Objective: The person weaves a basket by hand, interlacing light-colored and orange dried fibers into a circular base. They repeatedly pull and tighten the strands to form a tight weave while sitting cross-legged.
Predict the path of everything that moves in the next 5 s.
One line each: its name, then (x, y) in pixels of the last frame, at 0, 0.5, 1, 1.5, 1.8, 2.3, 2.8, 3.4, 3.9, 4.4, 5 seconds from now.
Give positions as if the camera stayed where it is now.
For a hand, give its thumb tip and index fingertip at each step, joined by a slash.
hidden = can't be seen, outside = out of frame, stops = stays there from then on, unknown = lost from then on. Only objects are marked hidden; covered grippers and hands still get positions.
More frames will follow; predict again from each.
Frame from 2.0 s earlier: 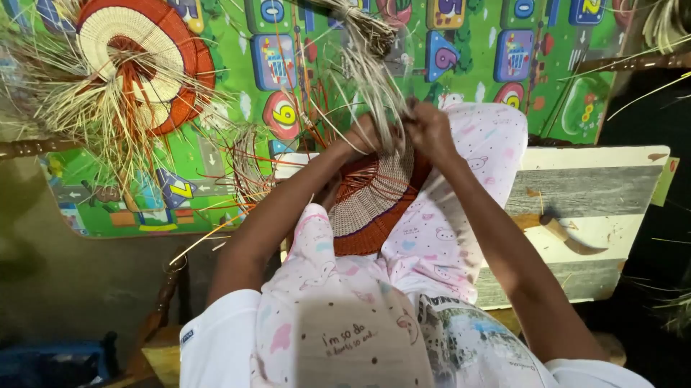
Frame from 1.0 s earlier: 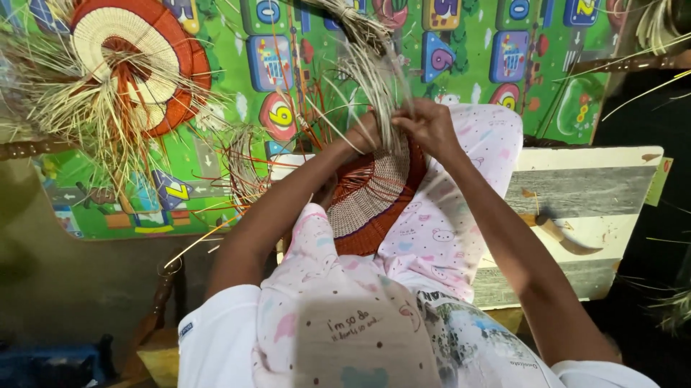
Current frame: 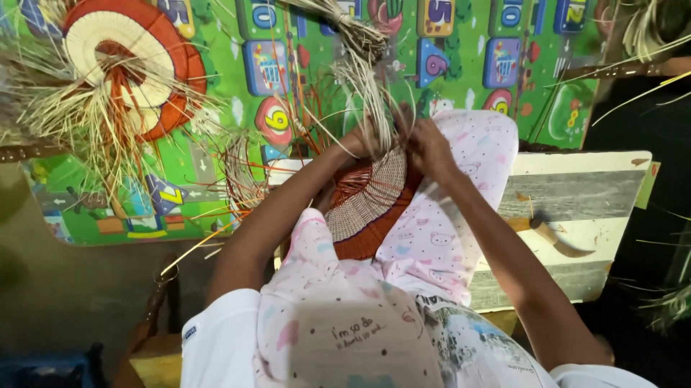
left hand: (400, 134)/(399, 137) (396, 137)/(400, 139) (405, 138)/(407, 133) (398, 131)/(387, 129) (389, 128)/(381, 129) (315, 73)/(328, 73) unknown
right hand: (405, 143)/(406, 141) (401, 129)/(401, 127) (406, 148)/(412, 143) (409, 146)/(409, 144) (423, 113)/(418, 108) (447, 185)/(449, 184) (516, 343)/(490, 333) (407, 127)/(404, 135) (532, 52)/(539, 59) (410, 116)/(412, 120) (405, 116)/(402, 122)

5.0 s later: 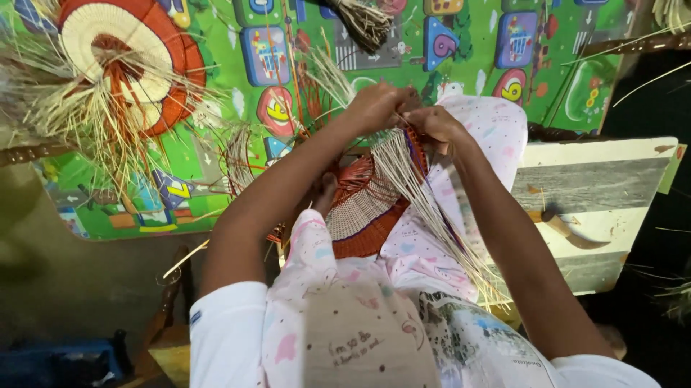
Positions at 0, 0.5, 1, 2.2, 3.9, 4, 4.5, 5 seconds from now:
left hand: (402, 120)/(397, 116) (393, 108)/(389, 113) (392, 113)/(387, 113) (274, 219)/(281, 220) (366, 161)/(365, 158) (369, 158)/(367, 153) (370, 156)/(366, 148) (375, 156)/(370, 149)
right hand: (408, 109)/(405, 115) (405, 114)/(408, 128) (411, 88)/(405, 102) (408, 121)/(407, 119) (379, 147)/(383, 136) (367, 137)/(376, 131) (358, 134)/(368, 129) (355, 133)/(368, 130)

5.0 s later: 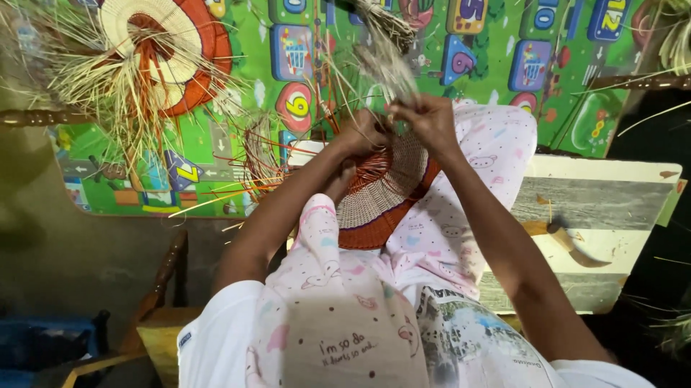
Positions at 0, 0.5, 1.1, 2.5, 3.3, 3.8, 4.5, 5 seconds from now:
left hand: (398, 146)/(392, 140) (398, 142)/(397, 137) (397, 145)/(395, 134) (400, 136)/(397, 124) (407, 138)/(403, 128) (408, 139)/(403, 130) (414, 125)/(409, 119) (415, 131)/(409, 126)
right hand: (384, 119)/(396, 118) (389, 117)/(400, 116) (396, 131)/(407, 128) (408, 144)/(413, 141) (403, 113)/(409, 107) (403, 112)/(414, 109) (410, 132)/(414, 128) (419, 91)/(421, 96)

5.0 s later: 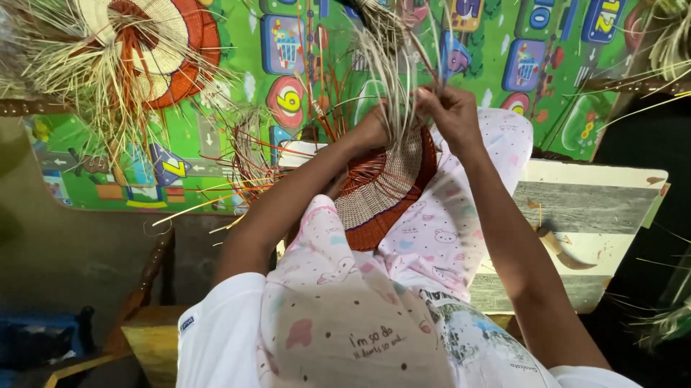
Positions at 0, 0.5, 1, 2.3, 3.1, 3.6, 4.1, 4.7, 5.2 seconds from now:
left hand: (407, 136)/(402, 130) (408, 134)/(403, 130) (411, 131)/(406, 129) (417, 129)/(411, 132) (405, 126)/(397, 126) (400, 81)/(388, 95) (345, 18)/(348, 21) (409, 117)/(401, 114) (420, 167)/(417, 166)
right hand: (412, 99)/(414, 103) (414, 127)/(416, 125) (415, 121)/(419, 118) (417, 105)/(420, 98) (426, 129)/(424, 127) (393, 134)/(410, 106) (516, 343)/(477, 320) (450, 115)/(447, 111) (563, 43)/(547, 49)

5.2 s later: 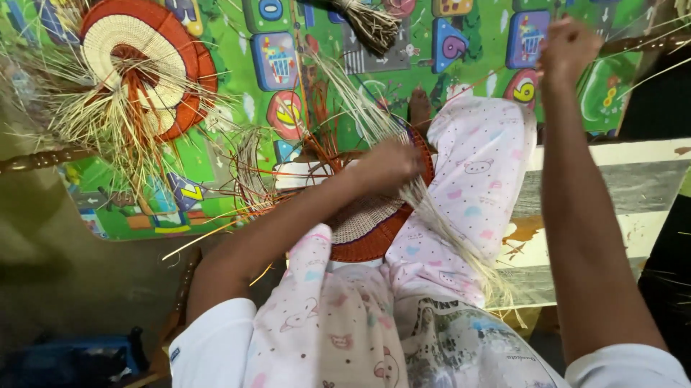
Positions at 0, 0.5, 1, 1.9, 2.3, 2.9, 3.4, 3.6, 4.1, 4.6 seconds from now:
partly woven orange and cream basket base with loose fibers: (369, 204) (369, 214) (370, 207) (371, 204) (370, 207) (371, 206) (368, 213) (365, 211) stops
left hand: (415, 176)/(412, 176) (412, 145)/(417, 140) (401, 141)/(402, 135) (402, 128)/(401, 122) (389, 126)/(384, 124) (392, 126)/(387, 117) (396, 158)/(394, 157) (363, 175)/(362, 190) (322, 143)/(315, 153) (360, 166)/(360, 166)
right hand: (553, 26)/(538, 32) (456, 258)/(465, 291) (410, 119)/(409, 125) (430, 122)/(423, 114) (408, 95)/(413, 118) (413, 99)/(410, 125) (417, 100)/(419, 106) (403, 132)/(405, 130) (365, 157)/(363, 153) (371, 160)/(370, 158)

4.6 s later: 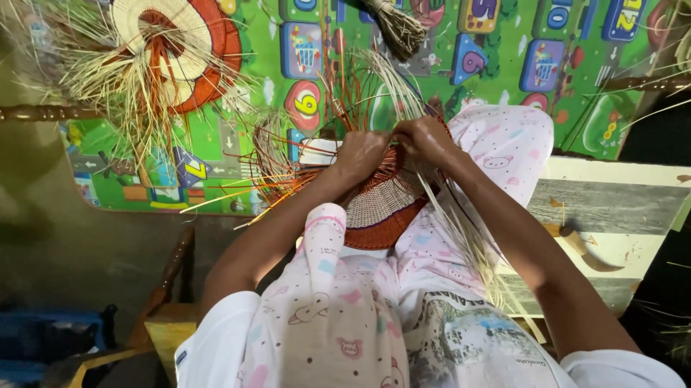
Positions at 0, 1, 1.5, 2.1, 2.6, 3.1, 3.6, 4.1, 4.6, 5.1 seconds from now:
left hand: (387, 143)/(386, 144) (374, 195)/(364, 195) (389, 155)/(387, 158) (315, 174)/(310, 183) (309, 212)/(300, 210) (389, 72)/(391, 84) (397, 142)/(398, 141) (399, 141)/(399, 143) (394, 145)/(389, 139) (402, 140)/(398, 138)
right hand: (397, 141)/(395, 138) (408, 129)/(408, 128) (399, 135)/(405, 134) (387, 178)/(373, 158) (385, 168)/(376, 155) (434, 114)/(434, 112) (421, 141)/(403, 139) (413, 146)/(413, 131) (406, 150)/(410, 146) (409, 140)/(411, 137)

